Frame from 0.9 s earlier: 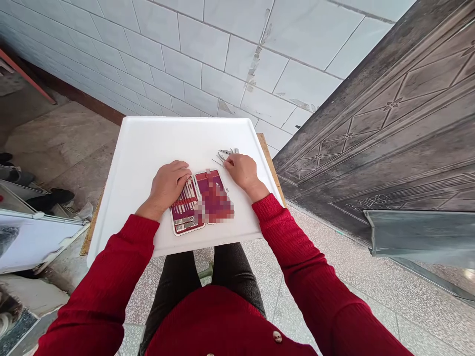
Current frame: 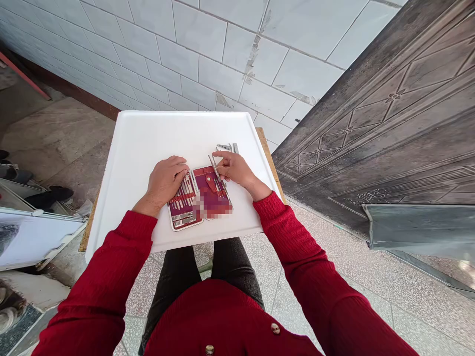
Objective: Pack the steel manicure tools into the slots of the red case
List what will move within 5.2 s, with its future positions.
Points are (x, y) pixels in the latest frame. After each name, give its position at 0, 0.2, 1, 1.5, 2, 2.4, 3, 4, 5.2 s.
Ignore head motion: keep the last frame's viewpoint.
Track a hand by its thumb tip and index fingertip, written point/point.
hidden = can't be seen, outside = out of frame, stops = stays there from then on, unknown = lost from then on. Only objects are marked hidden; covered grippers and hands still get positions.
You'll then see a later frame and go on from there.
steel cuticle nipper: (223, 147) (223, 147) (223, 147) (223, 147) (224, 149) (223, 149) (222, 153) (208, 149) (218, 150)
slim steel tweezers: (215, 166) (215, 169) (219, 182) hidden hidden hidden hidden (227, 187) (227, 187)
left hand: (186, 170)/(190, 174) (186, 170)/(189, 174) (185, 170)/(189, 173) (185, 169)/(188, 173) (185, 169)/(189, 174) (185, 169)/(189, 174) (185, 169)/(188, 173) (206, 175)/(206, 181) (201, 174)/(203, 173)
right hand: (217, 173)/(210, 157) (218, 174)/(209, 160) (216, 175)/(213, 173) (238, 154)/(234, 153) (231, 153)/(234, 157) (231, 155)/(233, 158) (232, 157)/(231, 158) (214, 159)/(210, 145) (210, 160)/(205, 163)

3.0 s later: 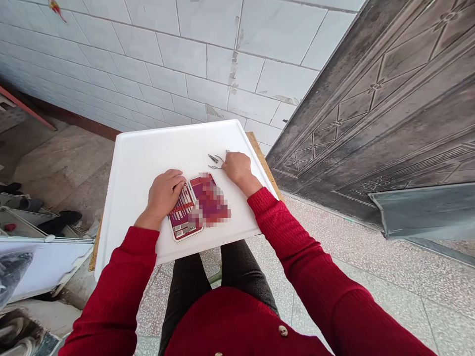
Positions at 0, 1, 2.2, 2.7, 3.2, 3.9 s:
steel cuticle nipper: (217, 161) (202, 159) (212, 159) (213, 160) (213, 158) (212, 166)
left hand: (182, 181)/(187, 184) (202, 185)/(204, 190) (198, 184)/(199, 183) (194, 187)/(197, 185) stops
right hand: (227, 164)/(226, 165) (209, 168)/(203, 156) (205, 169)/(201, 173) (210, 169)/(207, 174) (217, 157)/(217, 160) (216, 167)/(212, 167)

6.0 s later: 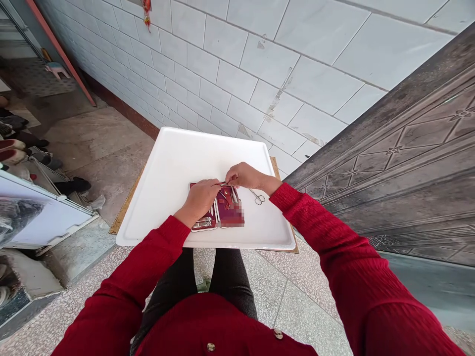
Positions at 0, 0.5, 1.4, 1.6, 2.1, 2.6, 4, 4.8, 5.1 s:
steel cuticle nipper: (226, 184) (225, 184) hidden hidden hidden hidden hidden (229, 194) (229, 194)
large steel nail clipper: (252, 169) (252, 169) (252, 169) (252, 169) (252, 169) (251, 174) (221, 199) stops
left hand: (218, 189)/(220, 194) (217, 189)/(217, 195) (209, 179)/(209, 183) (207, 179)/(207, 183) (207, 181)/(207, 185) stops
right hand: (230, 185)/(229, 188) (229, 187)/(228, 183) (257, 175)/(258, 179) (257, 180)/(256, 182) (250, 173)/(252, 173) (252, 182)/(253, 183) (223, 200)/(224, 201) (261, 199)/(262, 200) (260, 207)/(262, 212)

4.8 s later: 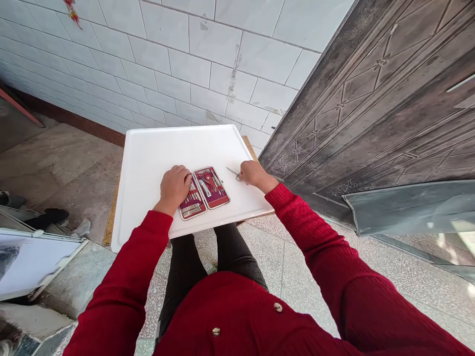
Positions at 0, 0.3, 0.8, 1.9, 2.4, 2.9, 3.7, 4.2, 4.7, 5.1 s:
small steel scissors: (236, 175) (236, 179) (226, 200) (217, 193) stops
left hand: (190, 175)/(191, 178) (189, 176)/(192, 178) (190, 176)/(192, 178) (191, 176)/(193, 178) (190, 176)/(193, 175) (183, 173)/(187, 176) (177, 205)/(172, 197) (177, 202)/(172, 194) (180, 204)/(175, 192) (183, 205)/(176, 195)
right hand: (241, 178)/(242, 178) (241, 185)/(243, 188) (232, 207)/(236, 211) (218, 202)/(223, 204) (222, 177)/(223, 181) (223, 168)/(222, 172) (221, 166)/(218, 169) stops

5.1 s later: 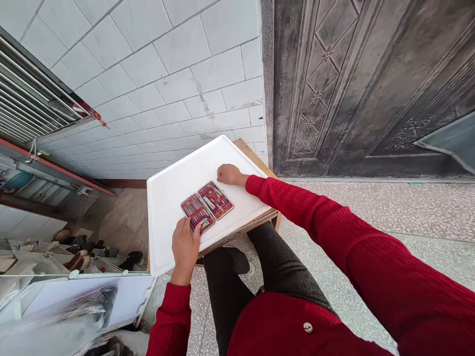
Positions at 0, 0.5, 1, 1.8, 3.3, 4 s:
pair of small steel nail clippers: (205, 223) (205, 223) (205, 223) (205, 223) (196, 187) (188, 189)
left hand: (198, 224)/(192, 217) (200, 224)/(194, 217) (181, 196)/(184, 195) (189, 199)/(192, 199) (194, 200)/(197, 205) (191, 200)/(196, 203)
right hand: (222, 179)/(220, 181) (218, 178)/(217, 181) (217, 178)/(216, 181) (205, 207)/(208, 207) (202, 187)/(203, 186) (193, 187)/(192, 185)

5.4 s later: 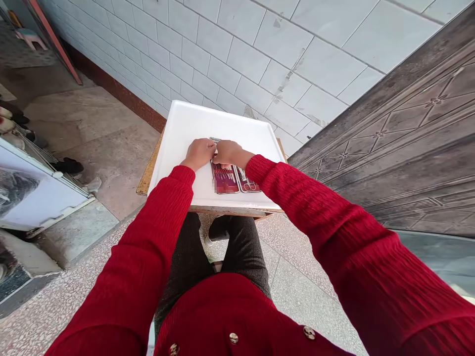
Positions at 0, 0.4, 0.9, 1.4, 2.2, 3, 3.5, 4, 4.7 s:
thin steel manicure pick: (215, 156) (215, 157) (215, 159) (217, 160) (218, 160) (224, 142) hidden hidden (216, 147)
right hand: (217, 163)/(216, 161) (217, 164)/(214, 161) (218, 165)/(214, 160) (217, 161)/(217, 162) (217, 156)/(216, 160) (221, 134)/(218, 136) (216, 145)/(214, 147) (218, 164)/(215, 160) (218, 162)/(217, 164)

